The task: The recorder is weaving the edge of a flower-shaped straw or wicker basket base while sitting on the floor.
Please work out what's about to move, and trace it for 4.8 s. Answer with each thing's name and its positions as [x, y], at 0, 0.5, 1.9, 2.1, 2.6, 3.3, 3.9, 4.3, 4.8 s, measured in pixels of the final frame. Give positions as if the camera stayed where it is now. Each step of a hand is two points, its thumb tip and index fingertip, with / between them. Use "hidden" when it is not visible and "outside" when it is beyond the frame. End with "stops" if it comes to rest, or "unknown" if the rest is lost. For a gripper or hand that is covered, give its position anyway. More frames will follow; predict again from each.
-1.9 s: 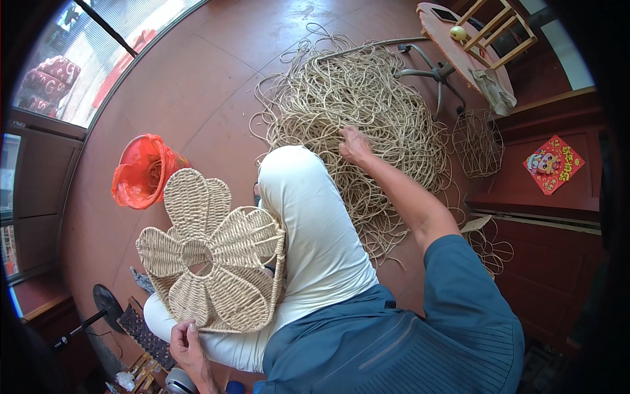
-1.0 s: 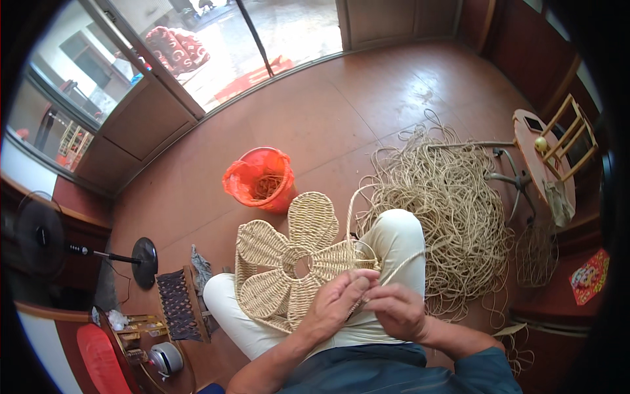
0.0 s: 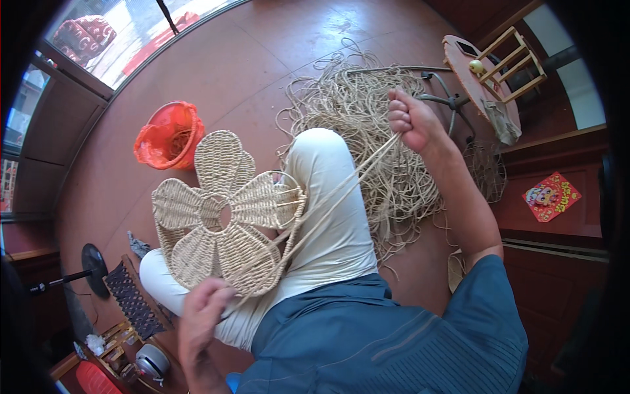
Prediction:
length of straw cord: [320, 217] [314, 207] [341, 271] [355, 271] [382, 258] [345, 224] [350, 236] [379, 227] [327, 215]
left hand: [227, 291]/[229, 294] [130, 311]/[133, 308] [125, 349]/[122, 350] [128, 346]/[125, 347] [131, 343]/[130, 344] [137, 346]/[137, 347] [135, 358]/[137, 358] [133, 318]/[130, 307] [321, 247]/[337, 253]
right hand: [394, 88]/[388, 94] [435, 92]/[432, 95] [430, 148]/[423, 149] [447, 135]/[441, 137] [516, 75]/[510, 76] [456, 71]/[446, 69] [455, 78]/[446, 74] [398, 64]/[387, 67] [332, 95]/[319, 110]

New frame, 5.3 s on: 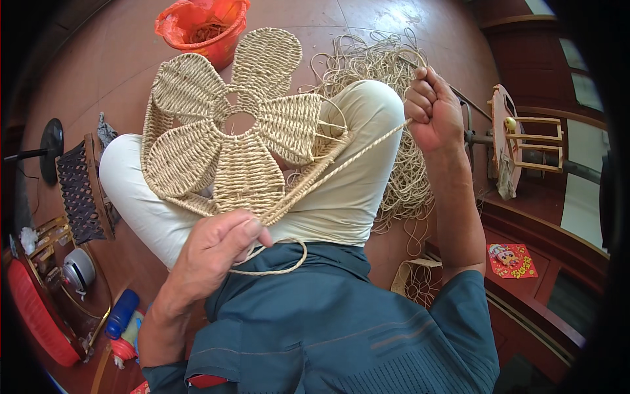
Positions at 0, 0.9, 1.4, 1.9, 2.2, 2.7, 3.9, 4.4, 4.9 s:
length of straw cord: [330, 177] [311, 168] [312, 174] [237, 88] [194, 118] [75, 192] [102, 198] [128, 143] [181, 130]
left hand: [257, 221]/[266, 244] [292, 180]/[298, 204] [298, 193]/[308, 211] [77, 226]/[89, 244] [61, 250]/[73, 261] [58, 271]/[65, 269] [95, 208]/[101, 210] [154, 218]/[160, 219] [210, 208]/[210, 204]
right hand: [428, 67]/[420, 72] [327, 192]/[319, 160] [343, 131]/[311, 149] [459, 16]/[448, 14] [470, 19]/[461, 16] outside [108, 187]/[98, 174] [137, 134]/[146, 135] [165, 80]/[165, 86]

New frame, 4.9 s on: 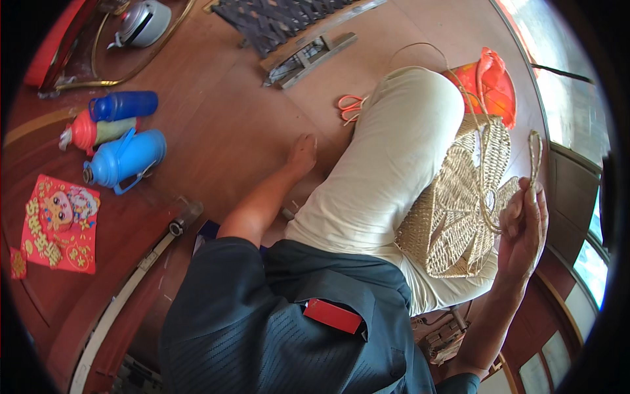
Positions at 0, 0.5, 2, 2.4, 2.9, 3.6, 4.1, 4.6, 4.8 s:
length of straw cord: [484, 182] [487, 142] [489, 142] [480, 146] [476, 140] [489, 118] [579, 97] [576, 114] [567, 95]
red-handled scissors: [354, 106] hidden [383, 125] [389, 124] [385, 116] [339, 100] hidden hidden hidden
left hand: [310, 147]/[312, 144] [338, 121]/[337, 119] [358, 139]/[363, 117] [368, 141]/[370, 118] [368, 135]/[365, 112] [334, 118]/[319, 116] [309, 135]/[302, 137] [555, 129]/[544, 103] [517, 53]/[503, 50]
right hand: [531, 189]/[521, 176] [502, 187]/[491, 182] [500, 160]/[500, 152] [492, 164]/[492, 157] [488, 163]/[491, 158] [505, 141]/[504, 135] [585, 112]/[568, 97] unknown

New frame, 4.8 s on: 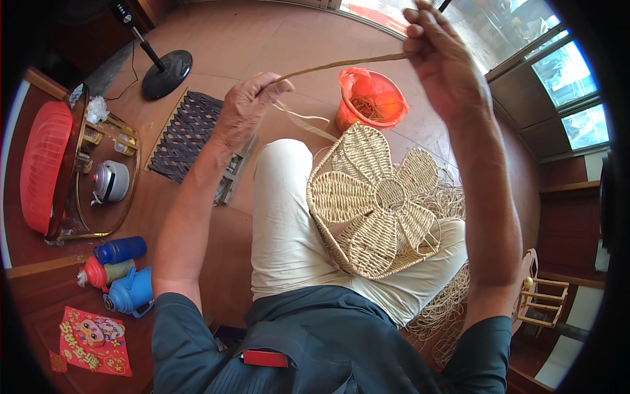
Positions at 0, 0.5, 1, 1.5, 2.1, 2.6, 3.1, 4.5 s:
length of straw cord: [340, 63] [355, 43] [353, 61] [334, 85] [303, 92] [317, 122] [306, 136] [342, 231]
left hand: [291, 85]/[293, 88] [237, 80]/[238, 89] [223, 89]/[225, 95] [201, 113]/[201, 109] [301, 106]/[308, 127] [136, 131]/[144, 136] [110, 139]/[117, 143] [320, 228]/[331, 221]
right hand: [427, 11]/[416, 3] [517, 40]/[508, 24] [533, 76]/[527, 65] [508, 72]/[502, 63] [354, 117]/[347, 71] [453, 154]/[447, 163] [480, 177]/[473, 186] [376, 263]/[379, 254]

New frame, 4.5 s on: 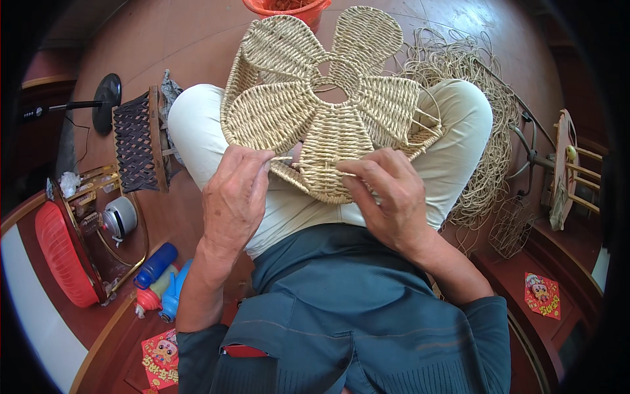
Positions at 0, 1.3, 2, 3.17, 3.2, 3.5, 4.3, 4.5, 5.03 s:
length of straw cord: [283, 159] [295, 165] [263, 202] [276, 198] [276, 198] [275, 198] [268, 204] [291, 166] [313, 159]
left hand: [260, 167]/[269, 152] [288, 163]/[295, 163] [292, 166]/[299, 169] [304, 155]/[303, 172] [305, 155]/[304, 172] [305, 151]/[307, 170] [302, 149]/[307, 170] [289, 153]/[290, 153] [329, 163]/[332, 153]
right hand: [351, 179]/[346, 167] [356, 188]/[350, 177] [338, 186]/[328, 168] [328, 183]/[324, 169] [328, 182]/[324, 169] [327, 177]/[328, 171] [324, 171]/[329, 167] [329, 168]/[334, 162] [362, 156]/[366, 151]

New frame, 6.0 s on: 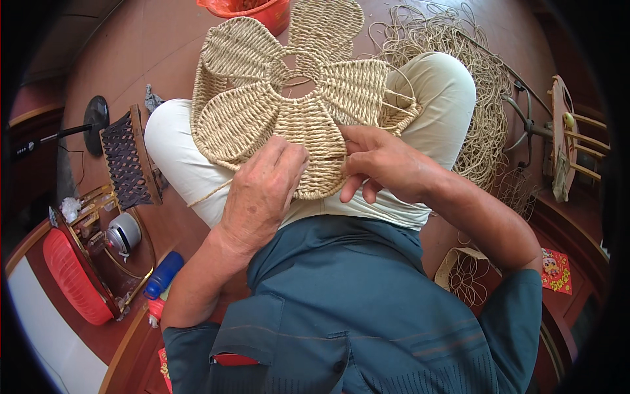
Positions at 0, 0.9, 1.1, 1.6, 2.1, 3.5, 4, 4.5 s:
length of straw cord: [215, 191] [220, 193] [219, 193] [220, 193] [221, 193] [257, 171] [201, 190] [197, 178]
left hand: [298, 165]/[304, 158] [301, 168]/[312, 156] [302, 168]/[312, 157] [302, 169]/[308, 160] [315, 167]/[319, 157] [264, 170]/[260, 151] [263, 176]/[260, 167] [259, 182]/[258, 171]
right hand: [346, 164]/[330, 143] [340, 160]/[325, 152] [340, 159]/[324, 152] [339, 162]/[323, 152] [342, 162]/[326, 138] [359, 163]/[354, 152] [313, 174]/[307, 167] [289, 172]/[290, 170]

